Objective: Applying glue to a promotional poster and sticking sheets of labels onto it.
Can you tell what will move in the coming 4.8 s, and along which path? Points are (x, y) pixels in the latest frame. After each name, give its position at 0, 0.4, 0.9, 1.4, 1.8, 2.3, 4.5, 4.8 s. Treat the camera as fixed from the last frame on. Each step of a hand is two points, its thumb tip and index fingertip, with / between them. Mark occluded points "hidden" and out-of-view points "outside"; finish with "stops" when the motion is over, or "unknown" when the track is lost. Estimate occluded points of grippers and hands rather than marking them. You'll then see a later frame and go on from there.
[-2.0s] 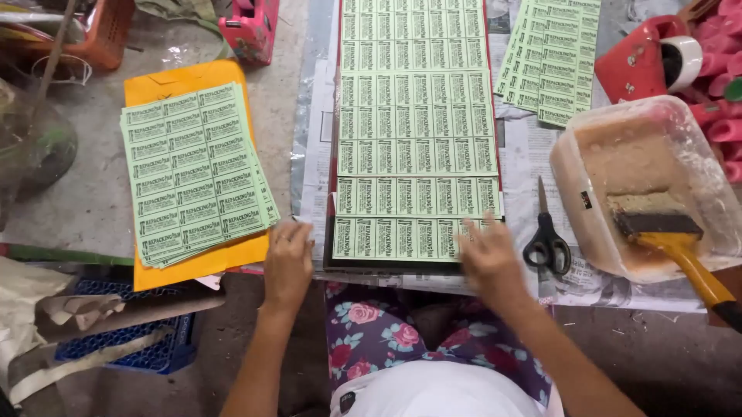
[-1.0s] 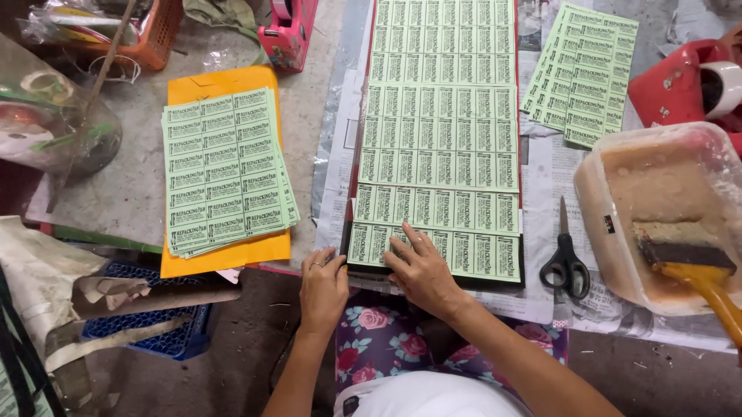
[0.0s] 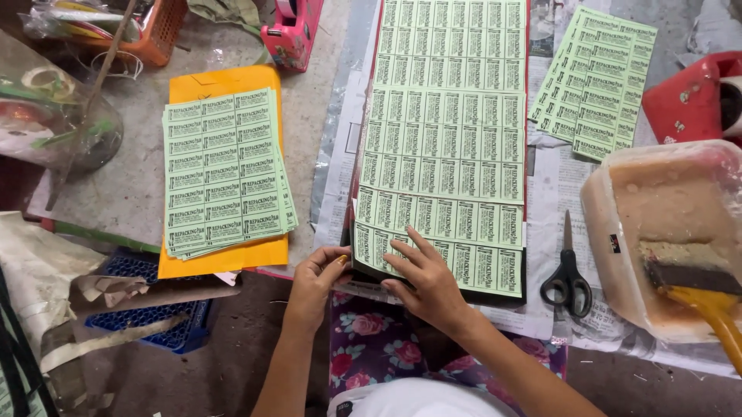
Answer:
poster covered with green labels: (443, 141) (443, 142) (442, 142) (439, 144) (437, 145) (447, 149) outside hidden
left hand: (345, 260)/(351, 251) (355, 256)/(354, 246) (355, 257)/(354, 246) (348, 257)/(348, 248) (332, 231)/(336, 226) (385, 116)/(387, 112) unknown
right hand: (383, 281)/(383, 258) (373, 276)/(372, 248) (370, 267)/(368, 239) (373, 256)/(370, 236) (386, 237)/(376, 233) (455, 299)/(442, 292) (397, 300)/(381, 276) (672, 337)/(713, 300)

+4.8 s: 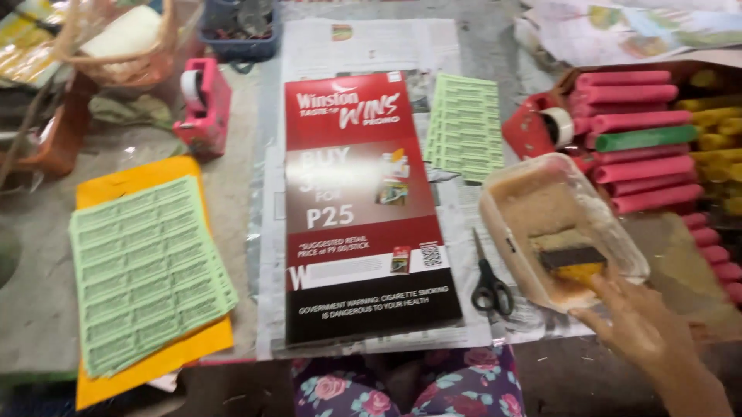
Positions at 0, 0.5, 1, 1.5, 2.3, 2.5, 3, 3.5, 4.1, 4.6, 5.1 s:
yellow-handled glue brush: (579, 271) (584, 243) (573, 232) (577, 207) (414, 108) (359, 100) (341, 85) (305, 114) (295, 122) (366, 91) (369, 94)
left hand: (169, 384)/(147, 357) (330, 288)/(324, 259) (315, 308)/(305, 283) (307, 312)/(299, 287) (347, 311)/(320, 273) (333, 300)/(322, 277) (336, 293)/(324, 283) (340, 288)/(322, 278) (333, 286)/(321, 274) (338, 293)/(324, 281) unknown
right hand: (577, 315)/(593, 276) (633, 263)/(616, 247) (635, 252)/(621, 249) (614, 227)/(608, 222) (451, 130)/(433, 110) (391, 112)/(385, 106) (369, 95)/(374, 97) (332, 124)/(336, 128) (311, 135)/(320, 145) (380, 107)/(388, 116) (384, 112)/(390, 115)

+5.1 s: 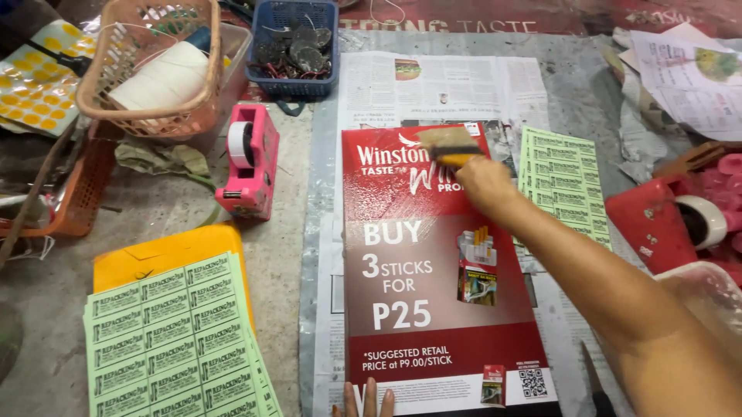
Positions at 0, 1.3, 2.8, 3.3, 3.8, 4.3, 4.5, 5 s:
yellow-handled glue brush: (457, 158) (401, 318) (490, 386) (501, 267) (521, 412) (446, 402) (426, 353) outside
right hand: (470, 177)/(476, 180) (432, 333)/(424, 315) (522, 415)/(512, 377) (520, 298)/(520, 280) outside/(547, 413) outside/(468, 383) (464, 369)/(455, 348) outside

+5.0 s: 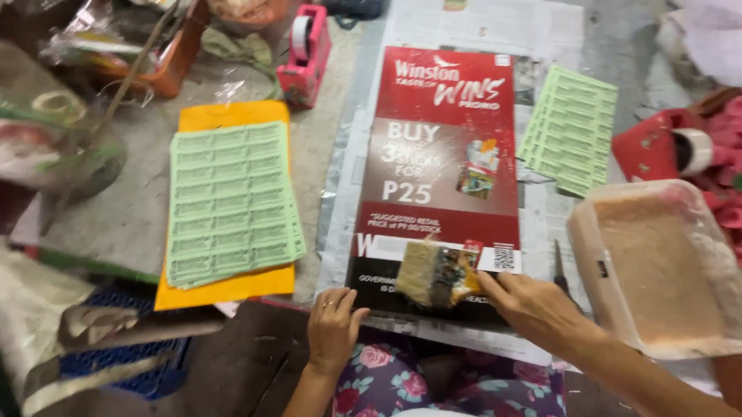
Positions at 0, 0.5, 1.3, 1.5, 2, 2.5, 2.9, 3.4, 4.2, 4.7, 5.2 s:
yellow-handled glue brush: (461, 278) (735, 307) outside (685, 303) (439, 270) (430, 248) (412, 275) (532, 303) (511, 296) (550, 229) (516, 261)
left hand: (367, 307)/(355, 290) (361, 305)/(350, 290) (360, 305)/(351, 291) (355, 307)/(351, 292) (353, 305)/(347, 291) (350, 305)/(348, 291) stops
right hand: (502, 291)/(483, 271) outside outside (730, 341)/(715, 314) (469, 284)/(459, 266) (452, 262)/(442, 248) (438, 287)/(436, 280) (561, 321)/(543, 294) (549, 301)/(524, 287) (588, 230)/(586, 225) (545, 264)/(552, 274)

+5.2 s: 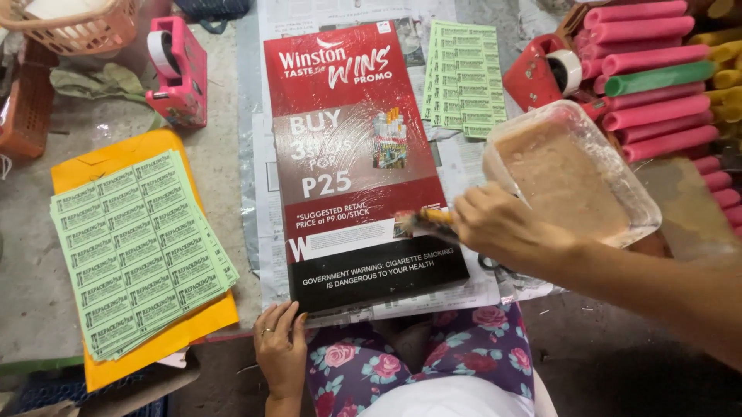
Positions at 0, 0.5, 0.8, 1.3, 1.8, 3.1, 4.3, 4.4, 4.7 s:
yellow-handled glue brush: (438, 218) (610, 225) (574, 215) stops
green label sheet: (137, 253) (137, 253) (137, 253) (136, 247) (129, 245) (279, 96) (335, 65) stops
left hand: (301, 316)/(296, 303) (291, 306)/(286, 299) (220, 295)/(192, 279) (197, 299)/(197, 287) (168, 280)/(166, 286) (216, 138)/(219, 134) (280, 90)/(281, 79) (274, 86)/(274, 80) (314, 66)/(298, 49)
right hand: (462, 213)/(470, 220) (634, 264)/(640, 244) unknown

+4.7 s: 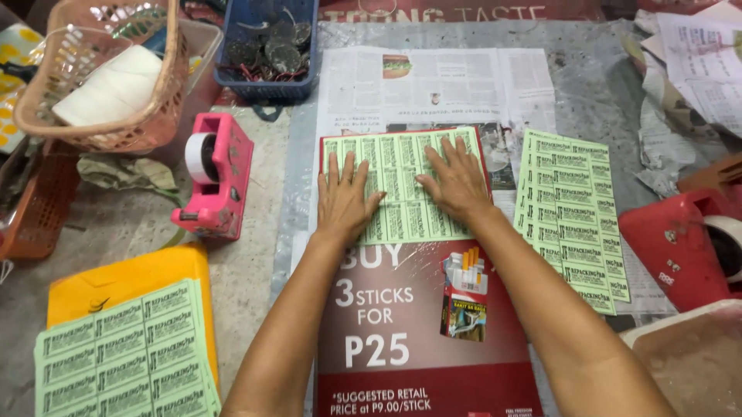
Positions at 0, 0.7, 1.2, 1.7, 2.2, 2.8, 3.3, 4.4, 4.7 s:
left hand: (383, 191)/(365, 164) (390, 198)/(366, 164) (394, 196)/(363, 163) (379, 169)/(353, 144) (348, 236)/(338, 191) (338, 241)/(337, 196) outside/(177, 397) outside outside
right hand: (418, 177)/(426, 150) (425, 163)/(444, 140) (427, 163)/(445, 140) (428, 163)/(446, 141) (357, 224)/(369, 187) (489, 242)/(473, 202) (553, 274)/(532, 236) outside outside

